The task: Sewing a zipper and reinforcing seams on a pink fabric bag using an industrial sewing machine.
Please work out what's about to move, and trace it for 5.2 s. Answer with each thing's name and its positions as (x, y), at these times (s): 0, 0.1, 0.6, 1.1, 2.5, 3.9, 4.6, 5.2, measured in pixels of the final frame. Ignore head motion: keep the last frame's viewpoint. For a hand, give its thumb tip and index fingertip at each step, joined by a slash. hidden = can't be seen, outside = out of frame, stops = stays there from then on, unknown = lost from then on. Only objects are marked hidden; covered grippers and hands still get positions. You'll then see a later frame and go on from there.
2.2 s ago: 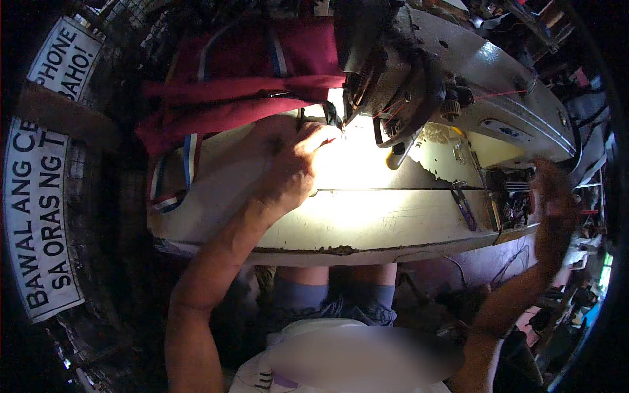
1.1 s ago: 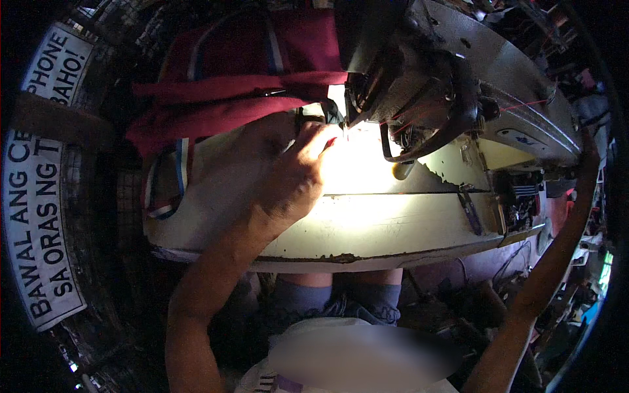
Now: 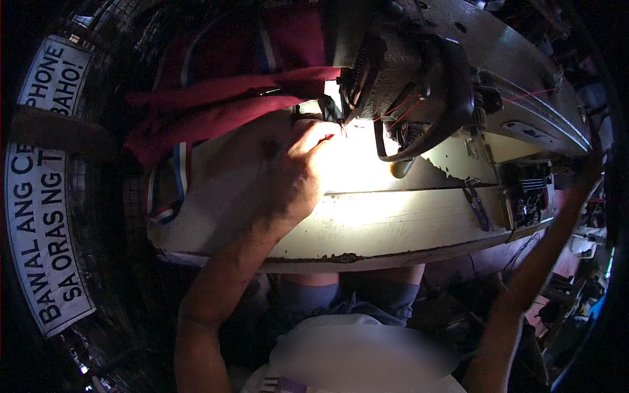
left hand: (334, 155)/(341, 142) (334, 154)/(341, 141) (331, 158)/(345, 144) (338, 161)/(345, 148) (337, 154)/(344, 142) (340, 151)/(342, 142) (339, 147)/(343, 138) (337, 136)/(341, 130)
right hand: (584, 143)/(589, 130) (586, 154)/(593, 143) (374, 171)/(359, 148) (373, 169)/(358, 148) (373, 170)/(359, 150) (375, 157)/(379, 150) (428, 153)/(427, 132) (591, 131)/(594, 119)

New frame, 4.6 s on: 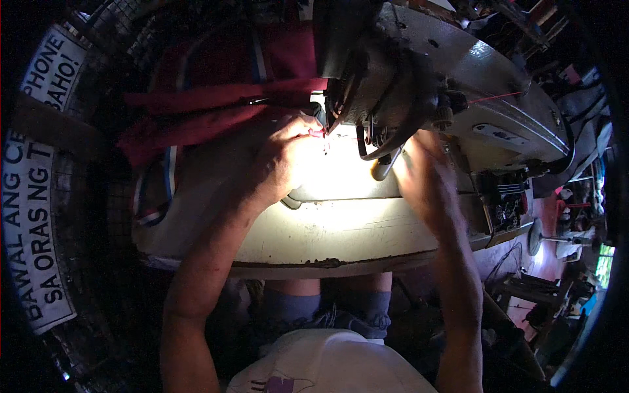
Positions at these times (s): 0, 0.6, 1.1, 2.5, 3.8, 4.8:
pink fabric bag with zipper and striped handles: (226, 84) (225, 84) (224, 84) (226, 86) (221, 83) (221, 102)
left hand: (317, 156)/(321, 147) (315, 145)/(319, 140) (315, 146)/(315, 139) (313, 147)/(315, 124) (310, 147)/(327, 98) (309, 199)/(303, 184)
right hand: (403, 162)/(402, 143) (569, 134)/(573, 123) (566, 149)/(570, 139) (489, 201)/(502, 188) (556, 160)/(565, 147) (459, 217)/(462, 197)

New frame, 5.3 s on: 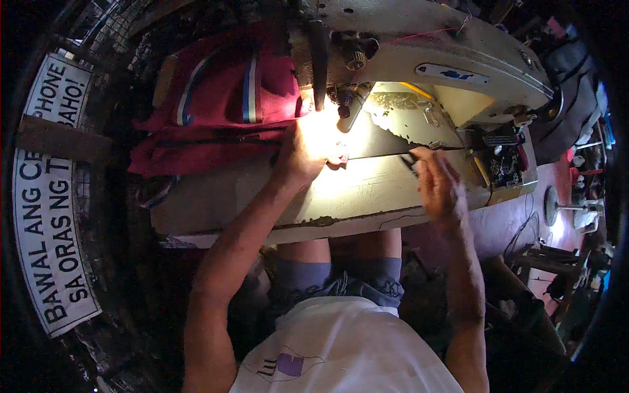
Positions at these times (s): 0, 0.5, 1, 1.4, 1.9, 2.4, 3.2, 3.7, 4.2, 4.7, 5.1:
purple thread snips: (413, 166) (366, 161) (362, 156) (396, 182) (368, 161) (363, 151) (392, 146) (371, 166) (369, 165) (383, 165) (367, 142)
left hand: (349, 132)/(343, 130) (344, 138)/(341, 133) (318, 123)/(335, 127) (324, 129)/(342, 131) (298, 151)/(309, 118) (312, 148)/(320, 132) (336, 159)/(343, 145) (327, 162)/(334, 147) (327, 162)/(334, 143) (328, 168)/(334, 152) (324, 167)/(324, 147)
right hand: (421, 166)/(418, 151) (358, 164)/(368, 155) (355, 157)/(361, 150) (387, 184)/(394, 175) (358, 167)/(365, 150) (358, 151)/(356, 136) (377, 156)/(387, 126) (362, 170)/(367, 152) (360, 167)/(364, 150) (369, 163)/(373, 150) (357, 143)/(363, 143)

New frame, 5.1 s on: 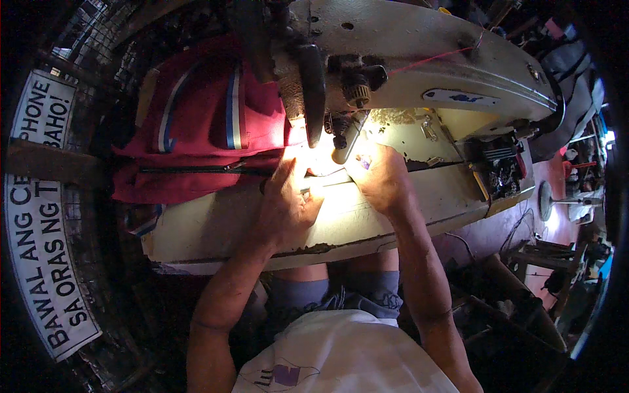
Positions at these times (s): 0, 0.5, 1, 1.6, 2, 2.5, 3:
purple thread snips: (363, 162) (365, 175) (359, 189) (354, 199) (348, 202) (352, 197) (414, 166)
left hand: (317, 191)/(317, 169) (333, 170)/(335, 157) (329, 172)/(331, 157) (308, 168)/(308, 141) (315, 185)/(319, 165) (290, 173)/(291, 168) (265, 196)/(266, 191)
right hand: (351, 162)/(358, 162) (354, 180)/(359, 166) (349, 189)/(353, 170) (347, 195)/(351, 172) (351, 207)/(343, 180) (355, 203)/(346, 179) (411, 172)/(421, 153)

